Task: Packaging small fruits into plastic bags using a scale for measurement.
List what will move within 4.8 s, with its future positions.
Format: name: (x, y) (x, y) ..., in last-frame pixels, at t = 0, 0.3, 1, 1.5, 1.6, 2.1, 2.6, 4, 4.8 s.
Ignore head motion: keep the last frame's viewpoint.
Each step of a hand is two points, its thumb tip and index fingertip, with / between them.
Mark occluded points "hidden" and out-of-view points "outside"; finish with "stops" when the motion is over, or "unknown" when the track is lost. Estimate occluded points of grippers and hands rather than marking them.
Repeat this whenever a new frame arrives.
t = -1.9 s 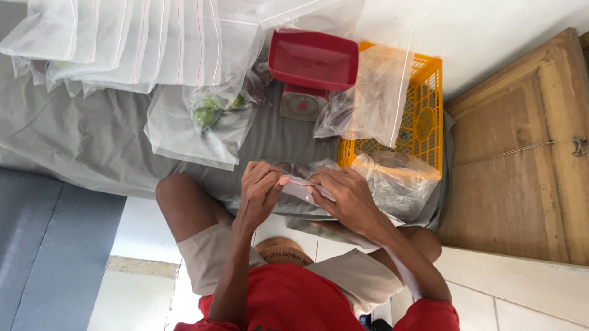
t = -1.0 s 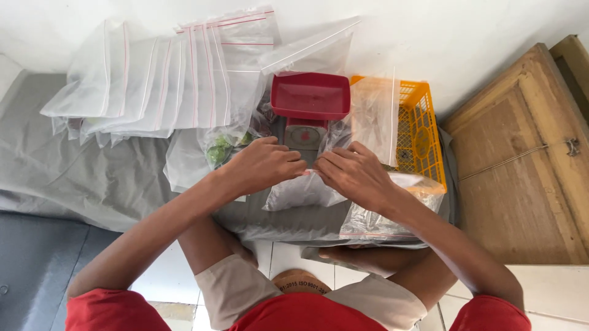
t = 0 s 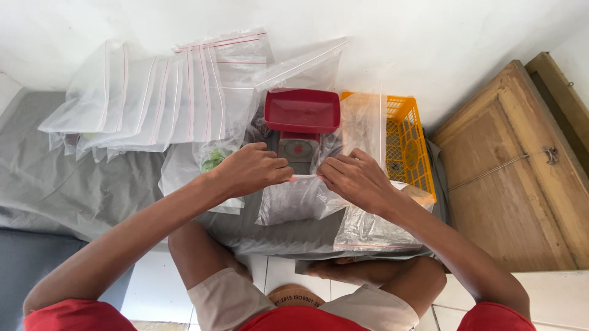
left hand: (289, 179)/(281, 174) (289, 180)/(278, 175) (282, 177)/(271, 175) (304, 188)/(301, 163) (303, 178)/(301, 170) (292, 178)/(304, 174) (295, 175)/(305, 177) (270, 171)/(285, 174) (266, 170)/(280, 173)
right hand: (321, 175)/(326, 176) (325, 176)/(328, 176) (331, 176)/(333, 175) (327, 177)/(330, 176) (324, 176)/(328, 176) (324, 174)/(327, 174) (330, 182)/(336, 181) (353, 178)/(361, 180) (372, 179)/(379, 181)

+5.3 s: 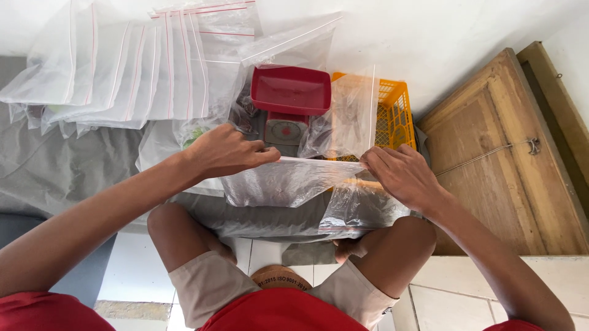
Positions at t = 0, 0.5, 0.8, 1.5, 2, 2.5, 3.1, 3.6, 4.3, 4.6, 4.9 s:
clear zip bag with small dark fruits: (281, 181) (281, 181) (282, 180) (290, 175) (284, 175) (294, 182) (294, 199) (292, 198) (296, 199) (298, 204) (299, 205)
left hand: (251, 151)/(265, 155) (249, 151)/(265, 156) (251, 151)/(263, 155) (275, 153)/(282, 146) (256, 156)/(256, 144) (270, 159)/(271, 159) (271, 173)/(275, 181) (271, 171)/(274, 185) (273, 173)/(274, 187) (278, 175)/(272, 196) (274, 178)/(267, 198)
right hand: (365, 164)/(371, 168) (367, 163)/(374, 166) (368, 162)/(374, 166) (368, 160)/(369, 146) (315, 156)/(325, 160) (281, 162)/(281, 155) (283, 177)/(267, 167) (282, 178)/(280, 179) (285, 183)/(281, 182) (283, 186)/(277, 186) (287, 190)/(273, 178)

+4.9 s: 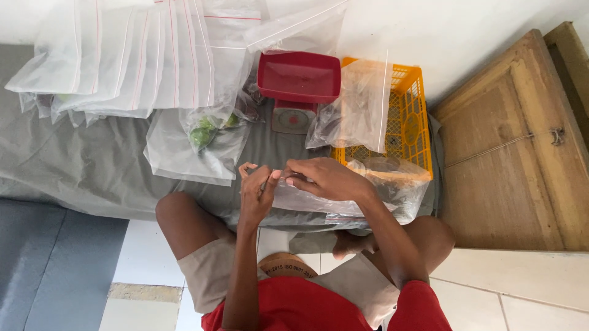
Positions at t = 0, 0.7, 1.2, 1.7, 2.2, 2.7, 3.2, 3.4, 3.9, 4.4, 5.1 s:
clear zip bag with small dark fruits: (304, 197) (304, 206) (299, 210) (295, 212) (292, 211) (292, 205) (288, 201) (288, 202) (287, 196) (298, 197) (284, 195)
left hand: (278, 170)/(271, 189) (292, 183)/(281, 197) (292, 192)/(281, 199) (284, 189)/(277, 208) (283, 187)/(276, 201) (279, 180)/(268, 199) (278, 178)/(272, 194) (278, 177)/(272, 193) (272, 176)/(272, 190) (316, 199)/(299, 174) (285, 179)/(266, 181)
right hand: (292, 181)/(278, 169) (294, 189)/(297, 190) (297, 199)/(298, 196) (291, 196)/(287, 194) (288, 196)/(288, 194) (287, 190)/(290, 192) (282, 186)/(288, 186) (285, 184)/(289, 186) (297, 184)/(301, 188) (308, 186)/(310, 185) (299, 183)/(304, 185)

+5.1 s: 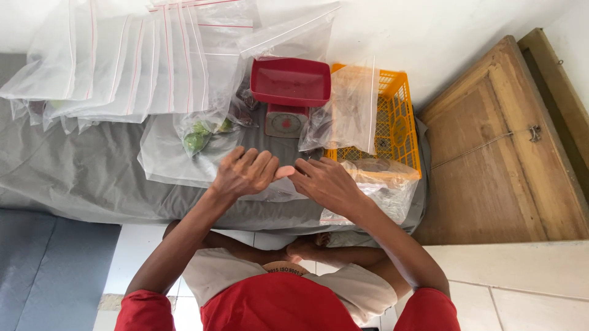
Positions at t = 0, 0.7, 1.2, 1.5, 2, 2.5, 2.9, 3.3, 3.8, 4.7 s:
clear zip bag with small dark fruits: (281, 188) (287, 189) (286, 189) (285, 184) (287, 180) (283, 183) (282, 180) (279, 183) (274, 178) (269, 183)
left hand: (283, 170)/(264, 174) (294, 167)/(278, 169) (293, 168)/(275, 172) (284, 159)/(263, 164) (308, 160)/(285, 161) (300, 161)/(283, 161) (304, 152)/(280, 155) (304, 149)/(275, 152) (291, 149)/(261, 152) (281, 154)/(240, 157)
right hand: (295, 178)/(300, 180) (294, 175)/(304, 176) (302, 178)/(306, 182) (309, 173)/(315, 177) (308, 163)/(310, 164) (316, 165)/(316, 165) (325, 160)/(326, 161) (341, 159)/(343, 161) (346, 161)/(346, 162) (348, 175)/(362, 180)

